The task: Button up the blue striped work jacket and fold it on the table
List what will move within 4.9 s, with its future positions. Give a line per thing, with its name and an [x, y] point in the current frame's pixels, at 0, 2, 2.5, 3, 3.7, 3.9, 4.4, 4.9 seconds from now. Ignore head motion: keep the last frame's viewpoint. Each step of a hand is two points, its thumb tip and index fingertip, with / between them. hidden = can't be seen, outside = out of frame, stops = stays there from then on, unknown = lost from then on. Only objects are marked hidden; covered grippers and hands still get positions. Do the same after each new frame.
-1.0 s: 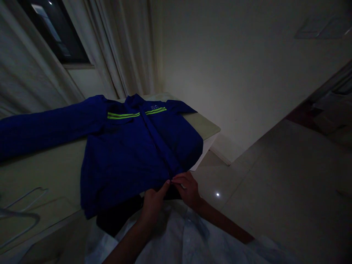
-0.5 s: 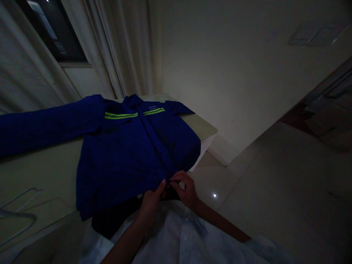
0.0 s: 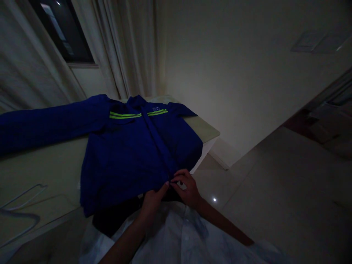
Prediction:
blue work jacket with short green chest stripes: [146, 147] [136, 149] [144, 147] [134, 145] [142, 147] stops
right hand: [172, 183]/[171, 181] [155, 133]/[156, 132] [145, 110]/[145, 110] [164, 142]/[165, 140] [170, 186]/[167, 181] [169, 186]/[166, 184] [169, 188]/[164, 185] [169, 183]/[165, 183]

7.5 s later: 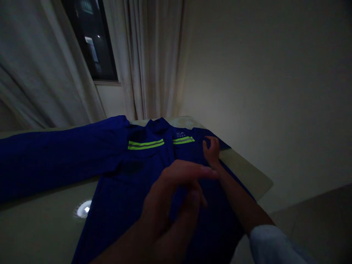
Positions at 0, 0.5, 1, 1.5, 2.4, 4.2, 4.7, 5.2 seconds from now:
blue work jacket with short green chest stripes: [151, 174] [155, 162] [155, 161] [155, 162] [154, 163] [183, 178] [175, 183] [172, 185]
left hand: [187, 189]/[194, 173] [174, 175]/[178, 171] [174, 175]/[179, 171] [174, 175]/[179, 171] [173, 174]/[177, 169] [167, 174]/[169, 167] [153, 156]/[147, 149] [135, 149]/[132, 145]
right hand: [204, 141]/[204, 137] [162, 136]/[162, 134] [162, 137]/[159, 136] [160, 138]/[158, 139] [159, 141]/[157, 137] unknown

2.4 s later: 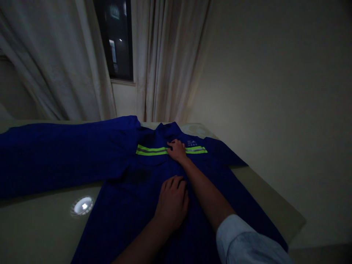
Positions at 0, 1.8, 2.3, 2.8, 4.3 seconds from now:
blue work jacket with short green chest stripes: [165, 176] [198, 200] [188, 205] [183, 206] [186, 207]
left hand: [184, 191]/[188, 184] [177, 190]/[179, 180] [163, 166]/[157, 157] [144, 155]/[141, 151] [151, 123]/[151, 129]

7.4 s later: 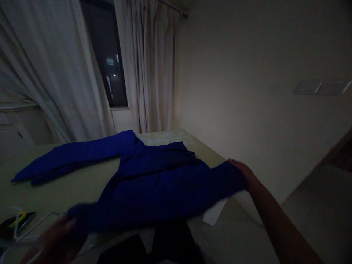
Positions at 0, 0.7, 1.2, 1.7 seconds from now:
blue work jacket with short green chest stripes: [162, 187] [156, 165] [191, 168] [193, 142]
right hand: [227, 160]/[226, 166] [192, 163]/[188, 163] [165, 186]/[169, 170] [175, 152]/[172, 149]

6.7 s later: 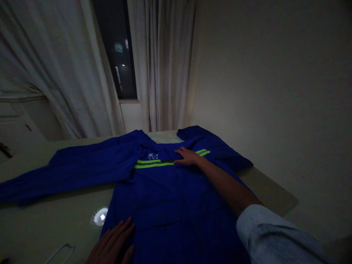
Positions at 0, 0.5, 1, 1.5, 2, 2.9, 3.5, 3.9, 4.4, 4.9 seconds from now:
blue work jacket with full-width green stripes: [176, 202] [175, 192] [178, 194] [178, 194] [176, 200] [185, 200] [182, 200] [183, 201] [185, 204] [179, 222]
right hand: [175, 158]/[176, 150] [178, 120]/[177, 117] [170, 150]/[173, 150] [189, 142]/[185, 145] [178, 192]/[176, 185] [191, 193]/[192, 194] [192, 188]/[193, 190] [191, 185]/[193, 189] [190, 180]/[196, 177] [202, 236]/[201, 224]

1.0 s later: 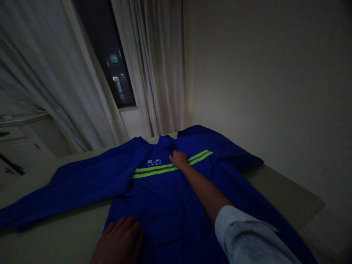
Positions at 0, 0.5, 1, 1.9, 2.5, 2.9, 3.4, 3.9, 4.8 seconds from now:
blue work jacket with full-width green stripes: [181, 205] [181, 204] [179, 214] [187, 213] [184, 214] [185, 214] [188, 218] [182, 242] [182, 241]
left hand: [136, 233]/[139, 235] [171, 170]/[168, 163] [170, 171]/[167, 164] [190, 191]/[182, 198] [193, 195]/[188, 201] [193, 185]/[190, 192] [191, 180]/[191, 187] [201, 200]/[197, 204] [209, 228]/[202, 233]
right hand: [170, 156]/[174, 155] [189, 145]/[185, 149] [179, 204]/[176, 196] [193, 204]/[194, 206] [193, 200]/[195, 201] [192, 196]/[196, 199] [190, 190]/[198, 185] [209, 258]/[207, 244] [210, 256]/[210, 247]

